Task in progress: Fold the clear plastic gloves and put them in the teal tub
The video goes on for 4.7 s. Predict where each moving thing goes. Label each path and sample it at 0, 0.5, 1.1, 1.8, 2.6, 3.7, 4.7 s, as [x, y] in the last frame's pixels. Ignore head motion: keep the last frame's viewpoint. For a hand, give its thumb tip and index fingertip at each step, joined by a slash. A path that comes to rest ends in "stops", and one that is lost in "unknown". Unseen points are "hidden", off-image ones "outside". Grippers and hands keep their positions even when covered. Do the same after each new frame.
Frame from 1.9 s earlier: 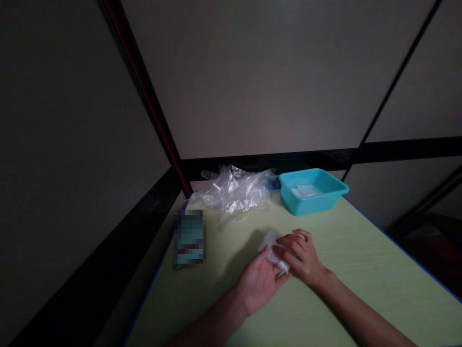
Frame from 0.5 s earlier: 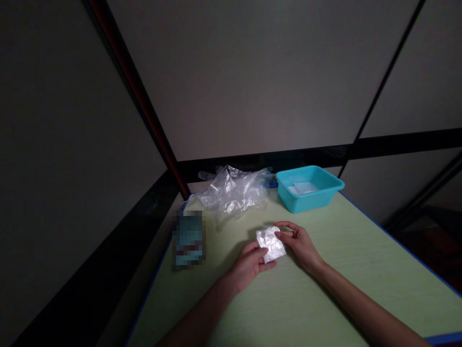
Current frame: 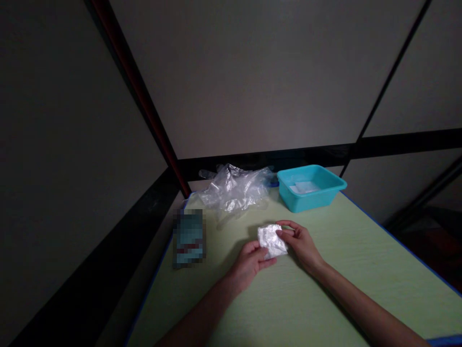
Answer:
clear plastic glove: [272, 241] [268, 237] [269, 234] [267, 233] [268, 242] [289, 214] [310, 166]
left hand: [271, 249]/[271, 243] [266, 243]/[266, 239] [272, 248]/[272, 238] [271, 247]/[272, 239] [260, 235]/[259, 235] [266, 214]/[262, 215] [289, 186]/[283, 192]
right hand: [278, 231]/[276, 225] [275, 237]/[272, 223] [278, 233]/[275, 217] [276, 243]/[272, 238] [275, 245]/[269, 240] [295, 215]/[287, 201] [318, 165]/[314, 157]

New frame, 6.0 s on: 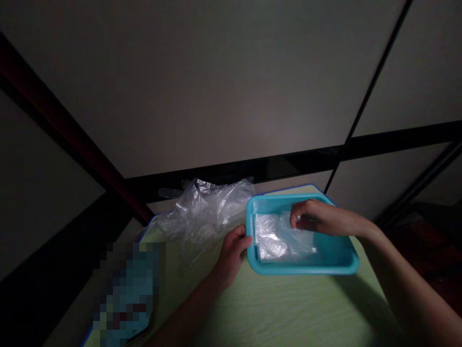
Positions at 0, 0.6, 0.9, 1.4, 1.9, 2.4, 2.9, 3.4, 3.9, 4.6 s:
clear plastic glove: [295, 234] [278, 236] [274, 237] [272, 236] [270, 236] [271, 238] [272, 237] [293, 206] stops
teal plastic tub: [301, 235] [296, 232] [295, 232] [294, 232] [291, 231] [291, 232] [291, 231] [303, 205] stops
left hand: [253, 239]/[252, 240] [254, 236]/[255, 238] [255, 237]/[255, 238] [255, 236]/[254, 238] [254, 235]/[255, 237] [254, 235]/[254, 237] [252, 233]/[252, 235] [272, 205]/[267, 212] [277, 200]/[271, 209] [203, 198]/[203, 195]
right hand: [297, 226]/[292, 232] [288, 234]/[280, 218] [275, 235]/[273, 218] [284, 240]/[268, 235] [269, 243]/[260, 244] [276, 240]/[262, 247] [279, 226]/[263, 230] [315, 208]/[308, 209] [315, 212]/[311, 214] [320, 236]/[304, 219]

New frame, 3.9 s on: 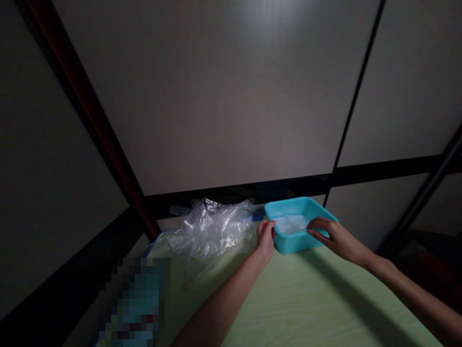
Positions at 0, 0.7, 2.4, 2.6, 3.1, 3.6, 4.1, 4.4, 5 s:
clear plastic glove: hidden [205, 229] [251, 324] [248, 334] [248, 339] outside outside outside outside
left hand: [275, 220]/[271, 228] [211, 216]/[211, 213] [231, 285]/[234, 286] [228, 281]/[232, 281] [223, 279]/[232, 274] [246, 317]/[227, 260] [246, 316]/[235, 265] [245, 324]/[247, 276] outside
right hand: [308, 230]/[306, 234] [312, 251]/[298, 236] unknown

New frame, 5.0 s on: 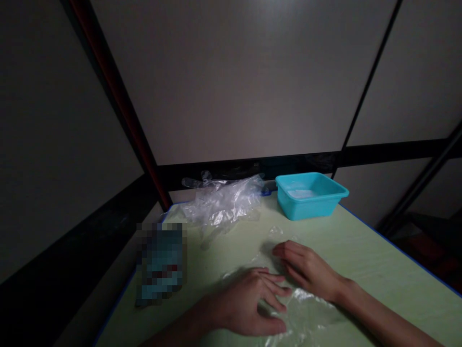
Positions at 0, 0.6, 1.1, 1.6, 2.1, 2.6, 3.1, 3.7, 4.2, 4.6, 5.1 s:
left hand: [285, 331]/[296, 319] [273, 292]/[276, 257] [256, 290]/[260, 255] [251, 292]/[256, 251] [254, 281]/[261, 245] [263, 278]/[264, 243] [297, 263]/[287, 240] [254, 271]/[252, 243] unknown
right hand: [285, 264]/[271, 259] [284, 257]/[274, 234] [287, 252]/[278, 230] [301, 239]/[291, 224] [298, 249]/[286, 228] [298, 250]/[286, 230] [298, 251]/[287, 230] [301, 246]/[290, 227] [317, 273]/[306, 241] [317, 280]/[305, 248] unknown

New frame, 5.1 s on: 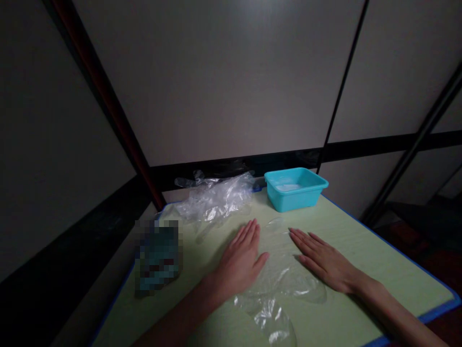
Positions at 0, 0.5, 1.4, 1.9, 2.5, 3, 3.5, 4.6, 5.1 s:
clear plastic glove: [265, 268] [265, 268] [282, 261] [286, 261] [256, 267] stops
left hand: [267, 255]/[260, 228] [301, 257]/[286, 234] [285, 250]/[275, 230] [270, 253]/[264, 230] [243, 260]/[240, 236] [245, 260]/[240, 234] [230, 259]/[226, 234] [231, 262]/[223, 233] [263, 265]/[252, 233]

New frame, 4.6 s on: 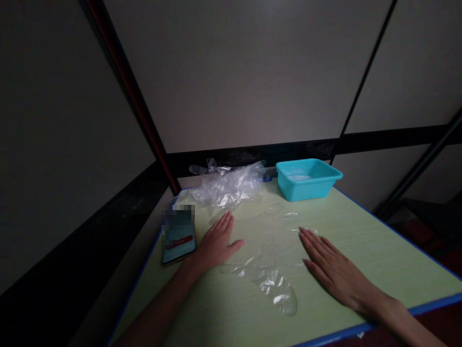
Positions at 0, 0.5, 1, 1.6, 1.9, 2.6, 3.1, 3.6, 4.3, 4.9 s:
left hand: [242, 243]/[234, 218] [273, 246]/[262, 218] [274, 247]/[267, 225] [246, 246]/[238, 221] [247, 247]/[239, 222] [247, 247]/[239, 221] [275, 267]/[272, 235] [277, 286]/[271, 251] [224, 282]/[219, 245] [215, 315]/[223, 281]
right hand: [306, 264]/[300, 235] [305, 264]/[299, 235] [305, 264]/[299, 236] [312, 257]/[307, 229] [287, 320]/[271, 267] outside/[281, 305] outside/[281, 309] outside/[281, 309] outside/[282, 308] outside/[280, 309]

